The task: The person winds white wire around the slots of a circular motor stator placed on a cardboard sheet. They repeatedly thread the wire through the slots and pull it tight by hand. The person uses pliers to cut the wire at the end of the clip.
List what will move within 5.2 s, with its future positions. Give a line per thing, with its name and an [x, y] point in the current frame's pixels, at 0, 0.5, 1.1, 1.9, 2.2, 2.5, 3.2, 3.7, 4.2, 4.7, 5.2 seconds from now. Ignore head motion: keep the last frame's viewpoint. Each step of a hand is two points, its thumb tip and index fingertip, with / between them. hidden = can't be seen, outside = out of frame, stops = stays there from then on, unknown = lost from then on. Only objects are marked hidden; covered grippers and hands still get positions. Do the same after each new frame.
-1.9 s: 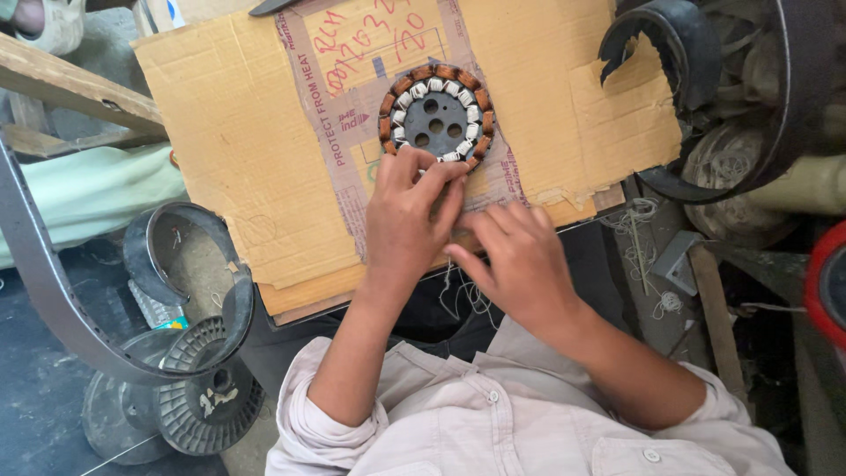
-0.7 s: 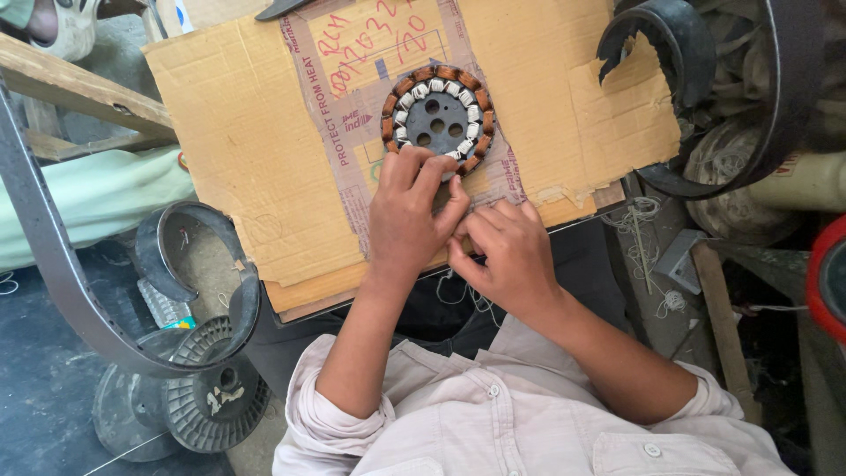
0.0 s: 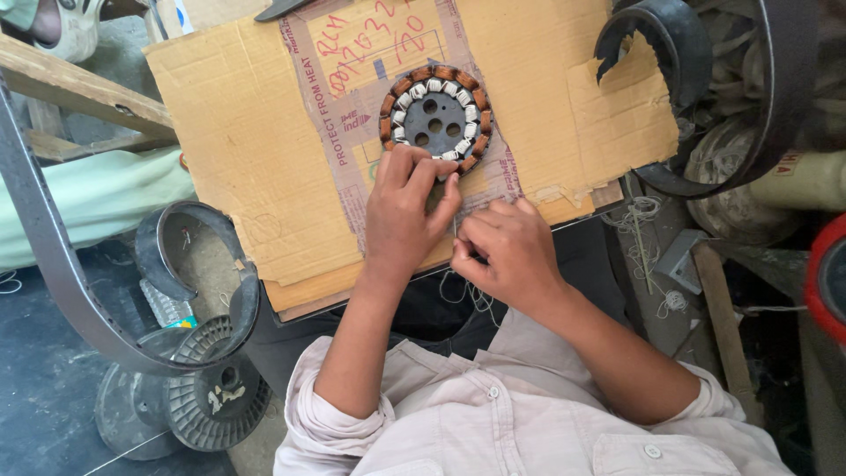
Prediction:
white winding wire: [460, 271] [462, 250] [441, 314] [438, 317] [443, 313] [435, 297] [430, 265] [426, 210] [450, 201] [449, 204] [441, 195]
left hand: [453, 178]/[449, 167] [447, 189]/[452, 173] [452, 325]/[441, 315] [411, 342]/[420, 321] [521, 348]/[506, 342] [332, 304]/[356, 315] [343, 363]/[348, 358] [350, 241]/[319, 217] [460, 213]/[440, 214] [447, 213]/[436, 216] [439, 207]/[427, 210]
right hand: [457, 245]/[479, 248] [468, 253]/[482, 252] [513, 329]/[522, 341] [583, 384]/[566, 379] [529, 333]/[528, 333] [551, 289]/[544, 299] [516, 134]/[507, 123] [487, 152]/[480, 143] [486, 158]/[485, 149] [480, 155]/[477, 148] [468, 158]/[460, 152]

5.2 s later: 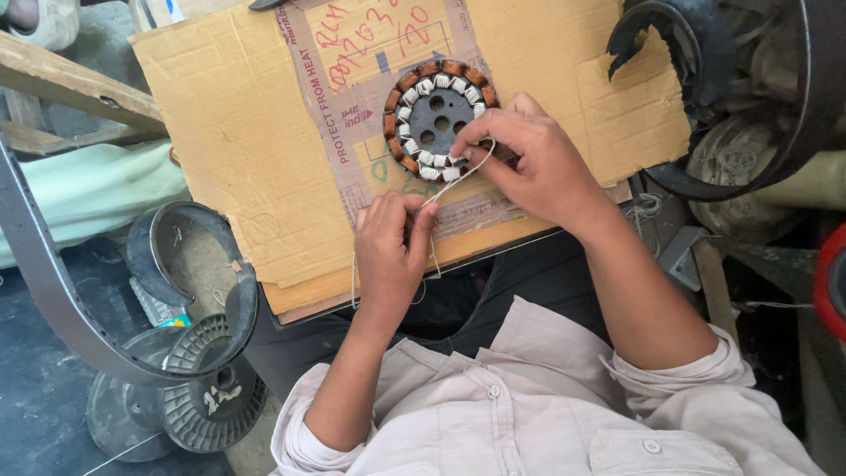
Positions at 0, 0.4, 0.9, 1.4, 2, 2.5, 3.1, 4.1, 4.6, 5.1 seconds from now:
white winding wire: [439, 194] [435, 194] [432, 198] [420, 205] [439, 203] [451, 246] [451, 254] [456, 230] [461, 258] [463, 240]
left hand: [436, 206]/[424, 209] [435, 205]/[423, 210] [433, 205]/[422, 212] [423, 207]/[417, 200] [443, 213]/[439, 208] [519, 133]/[524, 123] [465, 184]/[479, 161] [448, 184]/[445, 165] [471, 184]/[464, 157] [470, 290]/[457, 291]
right hand: [467, 157]/[458, 150] [468, 138]/[468, 128] [486, 164]/[484, 139] [456, 197]/[469, 194] [452, 207]/[470, 205] [460, 212]/[474, 209] [462, 267]/[473, 261] [480, 332]/[492, 313] [464, 230]/[480, 226] [469, 328]/[467, 318]

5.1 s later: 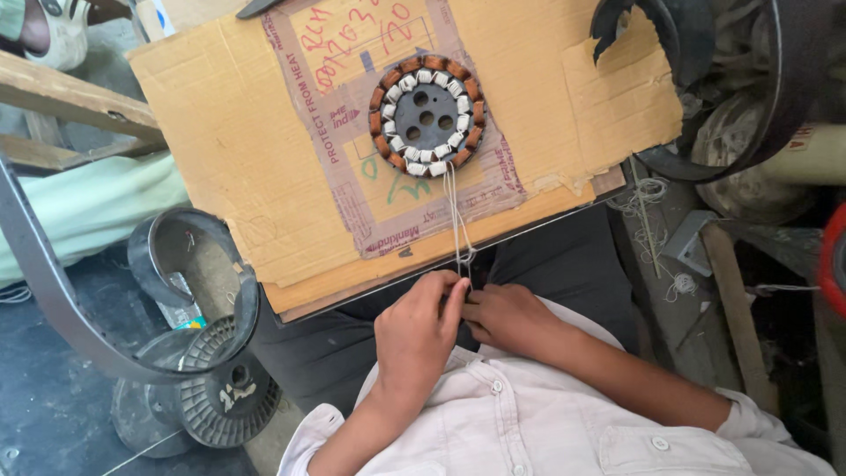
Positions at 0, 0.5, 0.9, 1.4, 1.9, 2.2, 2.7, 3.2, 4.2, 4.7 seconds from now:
white winding wire: [460, 238] [460, 242] [462, 241] [464, 246] [451, 249] [444, 256] [437, 272] stops
left hand: [465, 286]/[452, 288] [456, 298]/[457, 290] [448, 321]/[446, 321] [455, 297]/[466, 294] [443, 330]/[443, 327] [416, 332]/[415, 319] [450, 183]/[447, 171] [452, 178]/[446, 167] stops
right hand: [470, 325]/[469, 316] [459, 312]/[460, 312] [447, 294]/[435, 291] [464, 329]/[468, 324] [450, 299]/[445, 298] [440, 339]/[441, 333] [435, 317]/[439, 311] stops

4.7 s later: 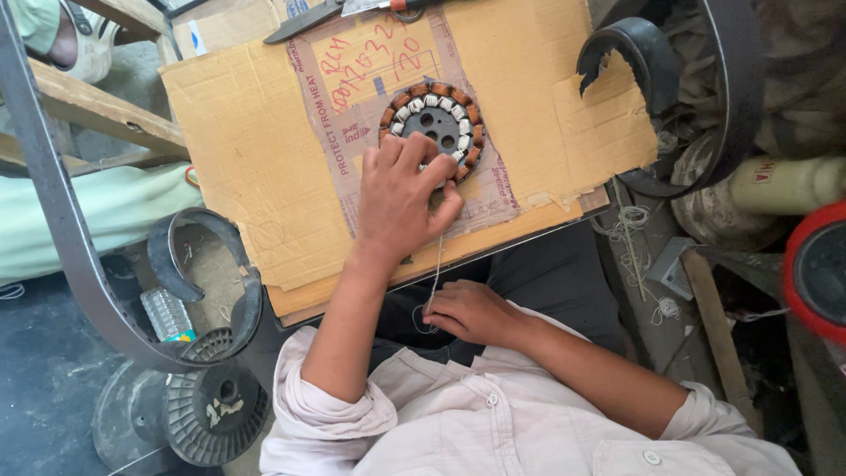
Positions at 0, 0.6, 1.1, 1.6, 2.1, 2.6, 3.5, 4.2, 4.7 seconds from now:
white winding wire: [436, 278] [438, 275] [437, 276] [440, 307] [460, 304] [467, 288] [457, 287] [448, 307] [454, 302]
left hand: [450, 186]/[448, 173] [441, 190]/[440, 174] [442, 198]/[440, 186] [447, 215]/[441, 202] [464, 251]/[462, 236] [459, 279]/[450, 264] [449, 207]/[450, 194] [430, 327]/[446, 312] [379, 340]/[398, 317]
right hand: [427, 324]/[431, 317] [429, 323]/[437, 317] [433, 319]/[436, 314] [439, 340]/[445, 338] [466, 358]/[468, 354] [474, 340]/[474, 336] [466, 328]/[469, 325] [505, 327]/[514, 331] [629, 254]/[605, 273]

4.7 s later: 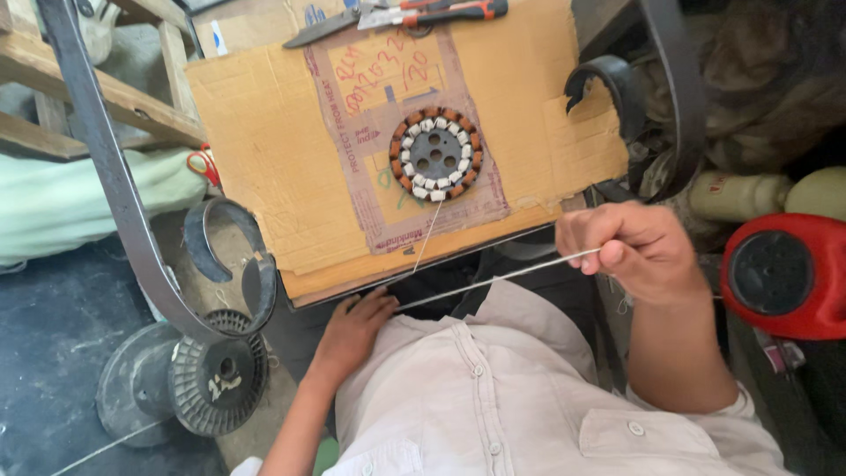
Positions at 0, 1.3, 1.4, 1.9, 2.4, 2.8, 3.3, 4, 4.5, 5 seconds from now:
white winding wire: [456, 291] [454, 270] [452, 268] [423, 270] [405, 214] [390, 199] [390, 205] [394, 216] [404, 223] [386, 209]
left hand: [377, 325]/[395, 303] [407, 268]/[407, 275] [390, 271]/[391, 279] [334, 295]/[336, 298] [320, 255]/[325, 261] [321, 225]/[331, 233] [312, 227]/[322, 238] [310, 239]/[319, 247] [322, 250]/[330, 257] [327, 264]/[334, 266]
right hand: [622, 257]/[600, 270] [544, 282]/[542, 279] [551, 276]/[548, 273] [533, 243]/[524, 231] [488, 160]/[487, 147] [463, 162]/[465, 153] [458, 175]/[462, 175] [465, 184]/[462, 184] [468, 174]/[459, 173] [442, 175]/[435, 166]

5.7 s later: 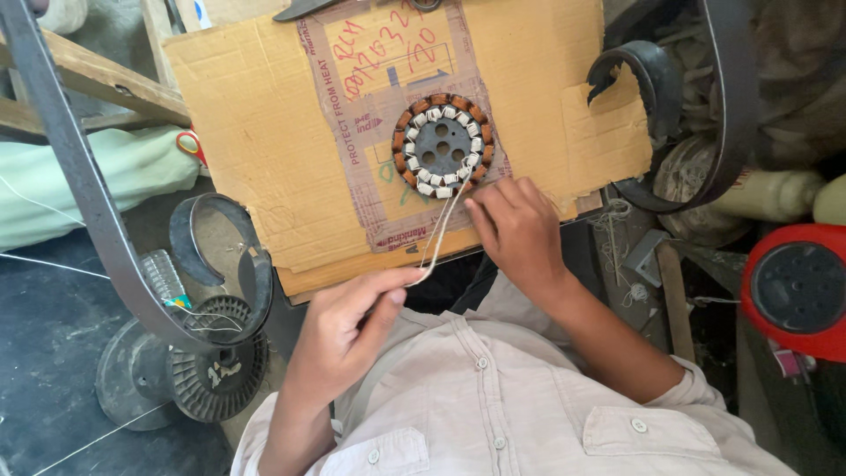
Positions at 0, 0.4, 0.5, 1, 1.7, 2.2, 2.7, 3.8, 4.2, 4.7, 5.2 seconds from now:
white winding wire: [440, 233] [463, 234] [458, 234] [470, 230] [465, 232] [476, 236] [468, 235] [463, 248] [472, 275] [485, 272] [486, 277]
left hand: [400, 292]/[414, 274] [456, 276]/[468, 254] [457, 264]/[468, 242] [462, 270]/[477, 240] [459, 272]/[467, 240] [470, 277]/[477, 249] [468, 272]/[476, 245] [464, 249]/[464, 212] [448, 218]/[444, 189] [456, 205]/[450, 165] [463, 208]/[462, 177]
right hand: [465, 208]/[478, 207] [483, 313]/[495, 308] [490, 311]/[510, 297] [465, 264]/[471, 252] [469, 256]/[479, 252] [455, 224]/[476, 223] [484, 249]/[500, 241] [466, 302]/[475, 298] [485, 354]/[503, 350] [513, 369]/[537, 364] [527, 410]/[549, 406]

